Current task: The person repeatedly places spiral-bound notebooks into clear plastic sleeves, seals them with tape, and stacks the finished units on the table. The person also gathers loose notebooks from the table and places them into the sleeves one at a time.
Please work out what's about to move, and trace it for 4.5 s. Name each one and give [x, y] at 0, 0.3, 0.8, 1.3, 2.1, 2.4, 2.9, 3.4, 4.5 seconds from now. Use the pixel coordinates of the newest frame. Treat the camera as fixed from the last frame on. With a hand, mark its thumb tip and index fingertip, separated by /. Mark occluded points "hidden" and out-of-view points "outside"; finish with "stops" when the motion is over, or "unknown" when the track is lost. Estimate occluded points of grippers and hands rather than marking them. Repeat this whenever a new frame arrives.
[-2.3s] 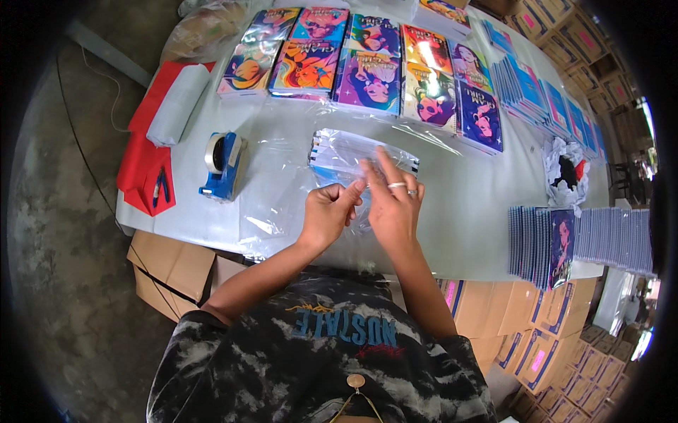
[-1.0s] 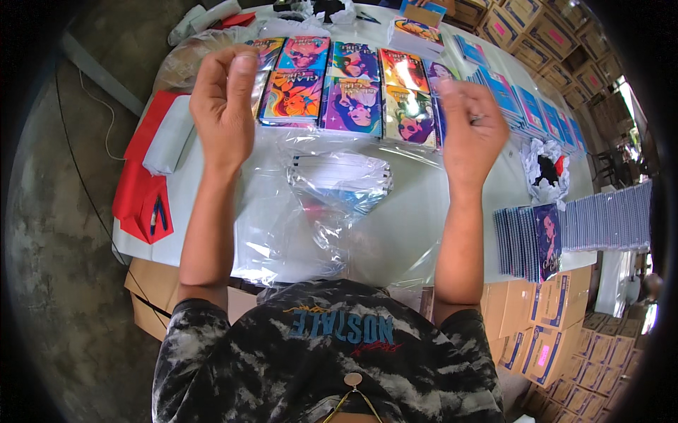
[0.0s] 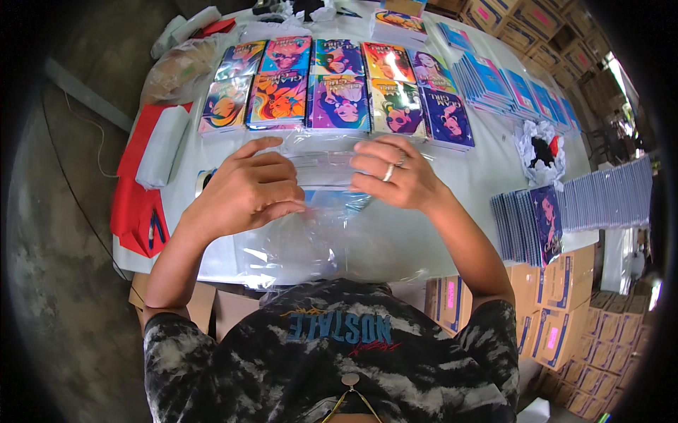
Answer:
plastic-wrapped bundle of spiral notebooks: [331, 178] [332, 179] [324, 173] [325, 172] [334, 176] [326, 173] [324, 179] [332, 174] [556, 212]
left hand: [296, 213]/[293, 200] [306, 187]/[303, 175] [281, 178]/[269, 148] [342, 195]/[339, 169] [332, 172]/[337, 162] [320, 216]/[330, 217] [202, 213]/[211, 223] [223, 190]/[234, 196] [527, 185]/[555, 161]
right hand: [357, 184]/[362, 178] [355, 135]/[377, 135] [312, 207]/[311, 175] [367, 176]/[375, 153] [340, 187]/[340, 167] [345, 187]/[340, 185] [348, 186]/[346, 191] [349, 186]/[349, 192] [563, 250]/[591, 241]

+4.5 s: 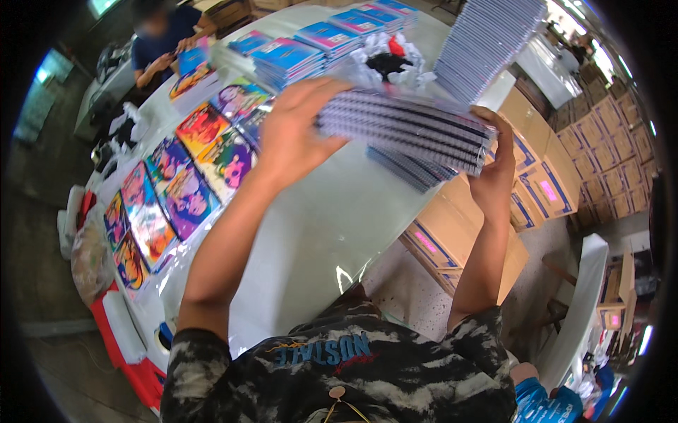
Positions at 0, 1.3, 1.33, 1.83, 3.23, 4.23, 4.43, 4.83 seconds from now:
plastic-wrapped bundle of spiral notebooks: [405, 129] [438, 119] stops
stack of Glam Girl spiral notebooks: hidden [372, 166] [369, 168] [259, 277] [268, 281] [263, 276] stops
yellow notebook with girl in sunglasses: hidden [231, 170] [228, 170] [236, 279] hidden hidden hidden hidden
purple notebook with girl in white: [189, 203] [189, 203] [189, 203] [189, 203] [239, 251] [237, 245] [239, 243] hidden
orange notebook with blonde ponytail girl: [154, 237] [154, 237] [154, 237] [154, 237] [219, 279] [224, 276] [226, 274] hidden
dark orange notebook with girl's face: [132, 267] [132, 267] [132, 267] [132, 267] [132, 267] [132, 268] [127, 263] [227, 273]
left hand: [344, 142]/[344, 93] [244, 149]/[232, 153] [232, 147]/[223, 152] [215, 305]/[218, 287] [204, 300]/[207, 284] [146, 271]/[140, 273] [132, 265]/[129, 263] [232, 274]/[222, 263]
right hand: [452, 153]/[477, 115] [363, 168]/[369, 157] [362, 171]/[367, 158] [263, 246]/[260, 234] [248, 253]/[258, 240] [247, 255]/[248, 235] [248, 253]/[250, 236] [241, 254]/[244, 235]

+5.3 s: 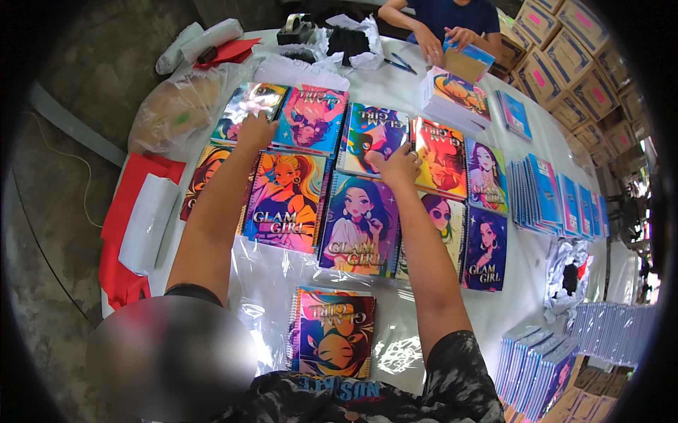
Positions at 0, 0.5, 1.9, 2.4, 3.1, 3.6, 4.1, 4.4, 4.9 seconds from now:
stack of Glam Girl spiral notebooks: [333, 333] [333, 333] [333, 333] [333, 333] [331, 326] [329, 329] [341, 336] [344, 336] [351, 374]
multicolored Glam Girl notebook: [250, 113] [289, 116] [289, 112] [340, 328] [345, 339] [349, 338] [370, 369] [373, 376] [363, 395]
pink and blue Glam Girl notebook: [311, 118] [335, 114] [308, 114] [340, 364] [291, 312] [290, 307] [295, 311] [292, 311] [298, 322]
dark blue Glam Girl notebook: [375, 140] [373, 143] [402, 148] [454, 170] hidden hidden hidden hidden hidden
red and yellow Glam Girl notebook: [441, 158] [441, 158] [441, 158] [441, 158] [441, 158] [434, 156] [370, 294] [357, 322] [362, 361]
notebook with blue-pink back cover: [487, 176] [487, 176] [487, 176] [487, 176] [487, 176] [487, 176] [487, 176] [489, 176] [358, 301]
left hand: [274, 123]/[262, 113] [346, 132]/[314, 111] [307, 118]/[298, 119] [289, 331]/[300, 329] [294, 357]/[314, 352] [302, 348]/[317, 335] [351, 344]/[348, 313] [352, 365]/[342, 351] [288, 324]/[272, 300]
right hand: [370, 163]/[410, 146] [356, 168]/[405, 136] [423, 160]/[440, 156] [472, 161]/[477, 163] [430, 230]/[437, 227] [440, 174]/[461, 174] [410, 301]/[413, 294] [466, 190]/[478, 181] [399, 333]/[403, 308]

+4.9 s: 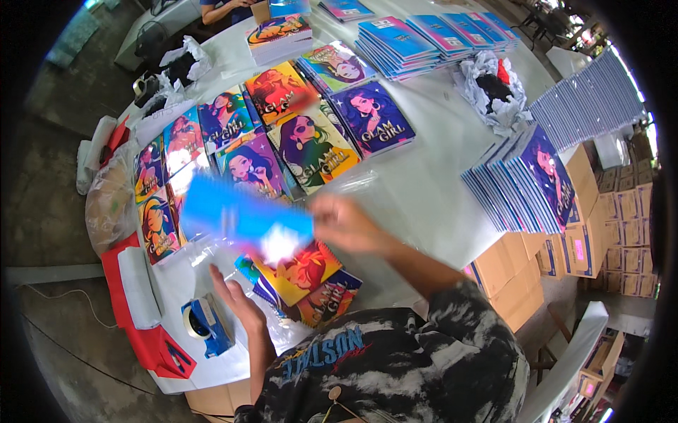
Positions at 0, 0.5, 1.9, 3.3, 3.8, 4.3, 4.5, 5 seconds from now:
stack of Glam Girl spiral notebooks: [302, 283] [296, 269] [309, 304] [313, 299] [311, 289] [303, 299] [304, 296] [307, 293]
red and yellow Glam Girl notebook: [302, 266] [251, 240] hidden hidden hidden hidden hidden hidden
notebook with blue-pink back cover: [246, 217] [294, 254] [319, 315] [324, 314] [324, 308] [312, 309] [299, 328] [321, 309]
left hand: [240, 275]/[225, 267] [280, 275]/[255, 270] [310, 338]/[265, 284] [314, 323]/[289, 323] [313, 321]/[295, 320] [281, 330]/[275, 328] [275, 343]/[268, 339] [312, 318]/[270, 289]
right hand: [311, 224]/[305, 204] [307, 253]/[307, 244] [344, 321]/[340, 245] [359, 297]/[339, 258] [360, 291]/[340, 250] [363, 293]/[336, 254] [366, 297]/[336, 252] [334, 320]/[337, 253]

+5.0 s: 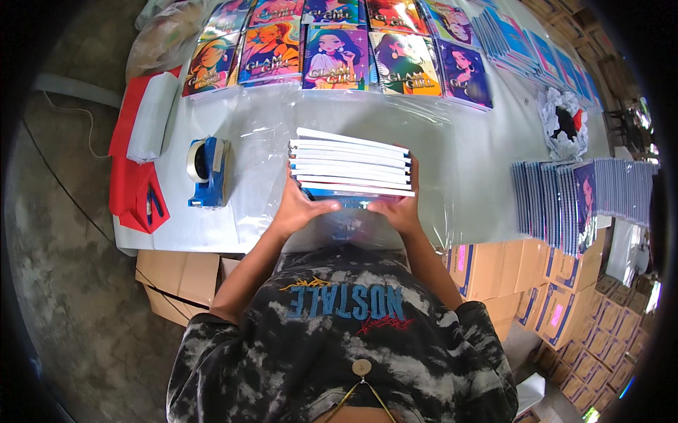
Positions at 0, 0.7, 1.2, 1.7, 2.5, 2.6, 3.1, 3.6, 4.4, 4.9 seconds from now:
stack of Glam Girl spiral notebooks: [352, 169] [351, 151] [343, 158] [342, 156] [342, 156] [342, 156] [351, 152] [341, 160] stops
clear plastic wrapping sheet: [350, 178] [350, 178] [350, 178] [355, 168] [338, 179] [345, 177] [367, 165] [342, 149] [327, 163] [343, 167]
notebook with blue-pink back cover: [355, 195] [351, 154] [343, 158] [342, 156] [342, 156] [342, 156] [351, 152] [341, 160] stops
left hand: [339, 202]/[307, 155] [330, 190]/[315, 177] [310, 166]/[291, 174] [276, 151]/[252, 148] [265, 155]/[259, 152] [279, 174]/[270, 173] [329, 168]/[327, 179] [296, 169]/[300, 174] [285, 166]/[274, 159] [287, 184]/[280, 187]
right hand: [369, 208]/[400, 148] [361, 177]/[371, 166] [384, 169]/[396, 178] [426, 170]/[434, 169] [450, 158]/[444, 159] [440, 166]/[437, 171] [383, 160]/[375, 166] [393, 163]/[380, 164] [431, 168]/[415, 150] [448, 170]/[435, 168]

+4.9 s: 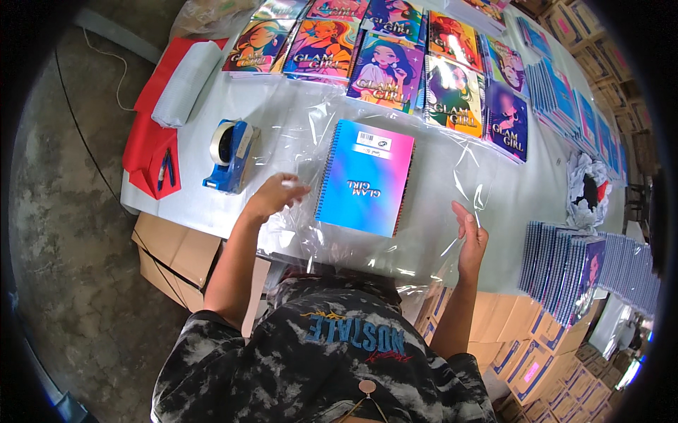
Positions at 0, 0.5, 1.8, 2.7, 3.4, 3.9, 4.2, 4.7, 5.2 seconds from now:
stack of Glam Girl spiral notebooks: [366, 178] [366, 178] [368, 179] [377, 180] [376, 179] [378, 181] [379, 178] [377, 168] [377, 160]
clear plastic wrapping sheet: [373, 196] [384, 199] [357, 179] [347, 193] [334, 181] [362, 190] [372, 193] [374, 190] [367, 180]
left hand: [307, 188]/[298, 189] [336, 185]/[327, 192] [353, 46]/[348, 33] [308, 239]/[300, 207] [214, 131]/[221, 136] [291, 134]/[300, 136] [346, 168]/[324, 151] [329, 152]/[336, 130] [304, 141]/[308, 97]
right hand: [469, 214]/[456, 208] [453, 207]/[453, 221] [358, 197]/[363, 198] [366, 208]/[368, 209] [375, 209]/[377, 150] [374, 212]/[386, 142] [374, 195]/[408, 136] [401, 188]/[436, 151] [417, 183]/[457, 142]

